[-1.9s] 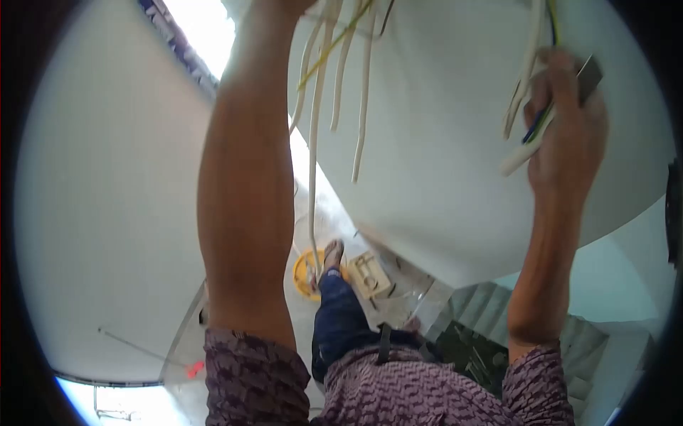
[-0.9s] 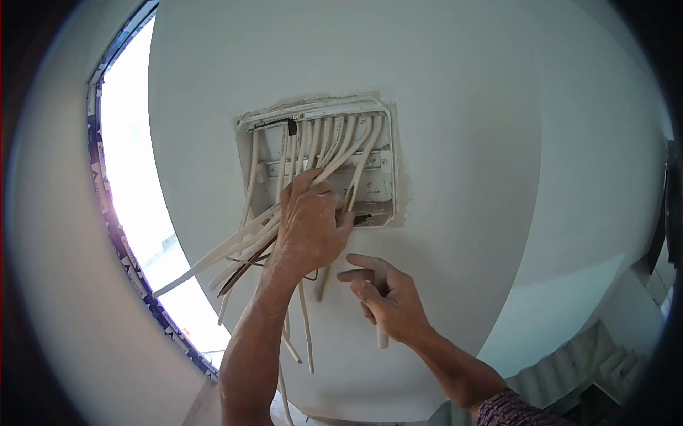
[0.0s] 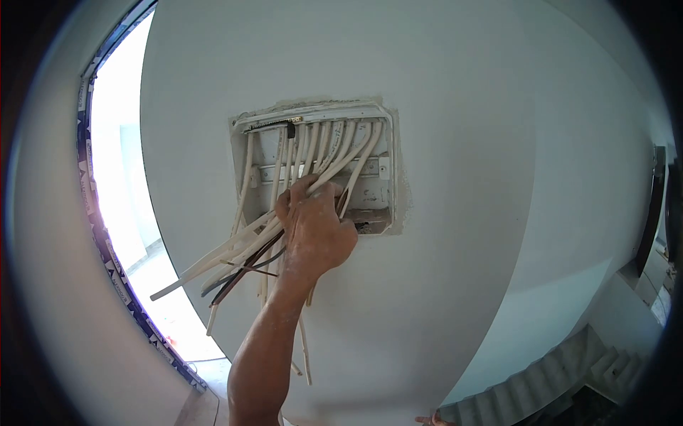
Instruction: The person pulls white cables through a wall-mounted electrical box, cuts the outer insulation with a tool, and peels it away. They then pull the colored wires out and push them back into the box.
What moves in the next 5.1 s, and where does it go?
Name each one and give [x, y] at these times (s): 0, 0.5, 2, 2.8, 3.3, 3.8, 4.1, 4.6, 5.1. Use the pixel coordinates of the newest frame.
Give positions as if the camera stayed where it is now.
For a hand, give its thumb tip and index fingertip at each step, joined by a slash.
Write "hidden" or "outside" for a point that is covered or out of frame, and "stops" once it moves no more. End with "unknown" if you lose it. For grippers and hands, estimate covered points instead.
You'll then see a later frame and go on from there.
utility knife with white handle: [433, 419] [456, 379] [405, 128] [396, 130] [399, 129] [399, 124] stops
bundle of white cables: [272, 222] [267, 227] [257, 228] [257, 229] [258, 229] [262, 229] stops
slit white cable with colored wires: [345, 202] [337, 196] [320, 195] [319, 203] stops
left hand: [339, 222]/[336, 205] [344, 204]/[337, 194] [336, 200]/[321, 185] [325, 180]/[319, 195] [318, 175]/[317, 192] [318, 168]/[316, 177] [321, 168]/[320, 184] stops
right hand: [434, 411]/[417, 421] [453, 371]/[443, 371] [372, 156]/[364, 157] [364, 162]/[355, 163] [366, 160]/[357, 162] [367, 153]/[360, 155] stops

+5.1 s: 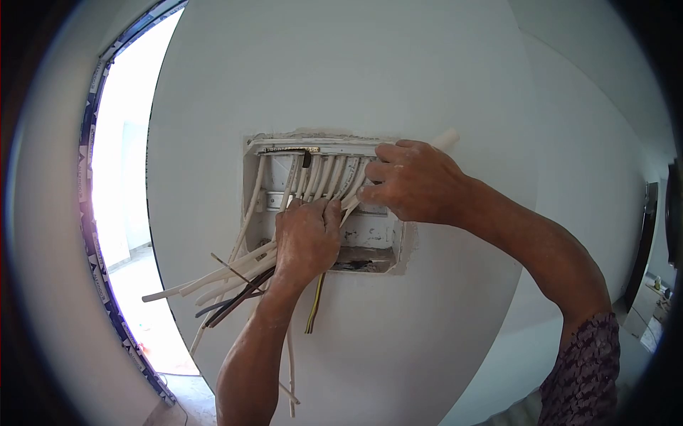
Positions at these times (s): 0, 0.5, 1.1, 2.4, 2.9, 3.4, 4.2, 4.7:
utility knife with white handle: [416, 166] [415, 163] [418, 162] [410, 172] [386, 219] [388, 220] [383, 226] [390, 227]
bundle of white cables: [269, 256] [269, 256] [269, 256] [271, 256] [268, 257] [275, 260] [286, 254] [272, 265]
slit white cable with colored wires: [333, 236] [333, 235] [333, 236] [336, 233] [346, 246] [354, 246] [353, 258] [346, 251]
left hand: [335, 203]/[328, 219] [335, 202]/[329, 221] [334, 202]/[329, 220] [334, 203]/[328, 220] [350, 220]/[345, 216] [353, 216]/[353, 220] [366, 210]/[360, 212] [356, 205]/[360, 216]
right hand: [379, 192]/[373, 198] [380, 192]/[373, 196] [380, 189]/[379, 193] [380, 187]/[374, 174] [362, 221]/[369, 231] [371, 222]/[367, 226] [370, 222]/[364, 227] [371, 225]/[362, 223]

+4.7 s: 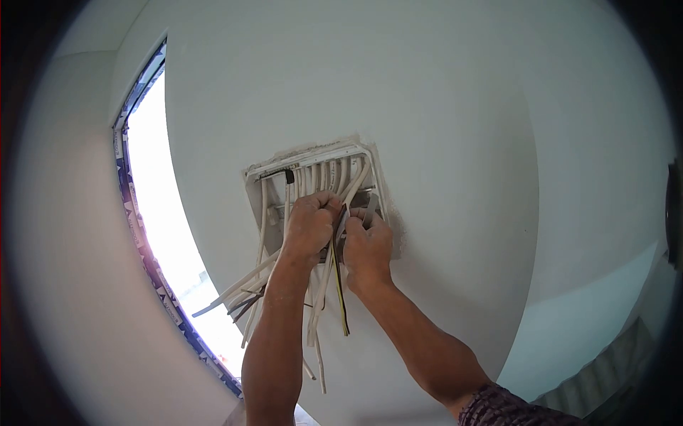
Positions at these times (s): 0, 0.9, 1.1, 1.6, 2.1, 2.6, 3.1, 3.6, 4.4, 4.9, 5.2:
utility knife with white handle: [370, 216] [368, 213] [371, 212] [364, 213] [358, 219] [371, 266] [462, 384] [490, 378] [401, 170] [383, 157] [380, 152]
bundle of white cables: [275, 266] [282, 260] [282, 260] [284, 259] [274, 265] [280, 263] [288, 256] [283, 257] [282, 253] [285, 250] [287, 250]
slit white cable with colored wires: [334, 245] [343, 239] [343, 244] [336, 246] [327, 244] [337, 245] [326, 233] [327, 219] [327, 215] [325, 211] [328, 207]
left hand: [336, 203]/[343, 212] [336, 205]/[340, 207] [336, 204]/[342, 207] [338, 197]/[340, 198] [332, 194]/[342, 200] [335, 208]/[335, 208] [331, 209]/[331, 210] [337, 206]/[333, 207] [324, 196]/[330, 207] stops
right hand: [350, 219]/[345, 217] [353, 210]/[349, 217] [358, 208]/[346, 216] [348, 210]/[342, 216] [346, 209]/[335, 214] [353, 232]/[352, 227] [461, 356]/[457, 365] [483, 357]/[478, 366] [368, 187]/[366, 181] [356, 182]/[353, 178] [357, 181]/[353, 179]

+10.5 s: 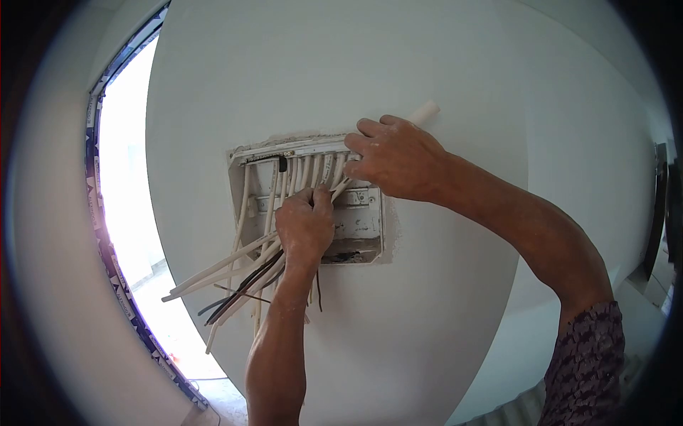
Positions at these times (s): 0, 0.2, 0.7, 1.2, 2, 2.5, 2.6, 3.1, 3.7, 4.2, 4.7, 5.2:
utility knife with white handle: [398, 141] [399, 141] [400, 141] [400, 139] [411, 249] [385, 212] [380, 209] [385, 208] [397, 246] [421, 234] [427, 246] [370, 281]
bundle of white cables: [274, 242] [274, 243] [274, 243] [273, 242] [268, 253] [257, 260] [255, 261] [260, 260] [273, 250] [266, 255] [246, 265] [267, 257]
slit white cable with colored wires: [331, 200] [331, 201] [329, 201] [329, 201] [350, 240] [351, 240] [346, 239] [351, 234] [369, 231] [381, 220] [385, 211] [350, 249]
left hand: [321, 186]/[322, 203] [322, 186]/[322, 205] [321, 184]/[322, 205] [321, 185]/[323, 204] [360, 195]/[349, 199] [341, 193]/[344, 198] [337, 194]/[341, 199] [354, 185]/[361, 194] [361, 198]/[359, 197] [359, 205]/[348, 200] [351, 188]/[341, 176] [361, 199]/[356, 211]
right hand: [362, 169]/[365, 173] [362, 170]/[368, 171] [363, 170]/[371, 171] [369, 169]/[370, 170] [380, 247]/[379, 249] [367, 210]/[362, 220] [366, 207]/[362, 219] [370, 207]/[357, 215] [377, 229]/[366, 253] [399, 214]/[389, 238] [409, 208]/[400, 237] [337, 273]/[339, 258]

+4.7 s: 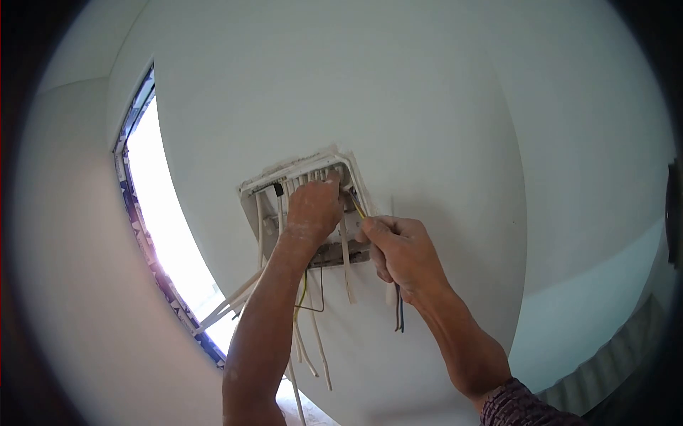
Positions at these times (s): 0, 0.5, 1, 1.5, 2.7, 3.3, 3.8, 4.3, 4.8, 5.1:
utility knife with white handle: [391, 247] [354, 280] [453, 397] [458, 416] [470, 383] [379, 268] [358, 238] [357, 231] [358, 226] [357, 224]
bundle of white cables: [261, 277] [272, 269] [273, 269] [285, 260] [293, 254] [290, 252] stops
slit white cable with colored wires: [363, 216] [336, 254] [319, 249] [337, 251] [336, 240] [327, 230] [328, 226] [325, 223] stops
left hand: [339, 197]/[330, 188] [340, 209]/[342, 219] [329, 202]/[336, 210] [338, 207]/[345, 211] [338, 204]/[338, 207] [326, 209]/[330, 212] [324, 207]/[328, 210] [319, 212]/[325, 211] stops
right hand: [365, 216]/[364, 243] [319, 278]/[330, 263] [426, 388]/[434, 373] [449, 424]/[449, 417] [455, 383]/[456, 371] [358, 256]/[374, 238] [333, 216]/[347, 200] [331, 204]/[348, 181] [331, 194]/[347, 180] [331, 193]/[346, 191]

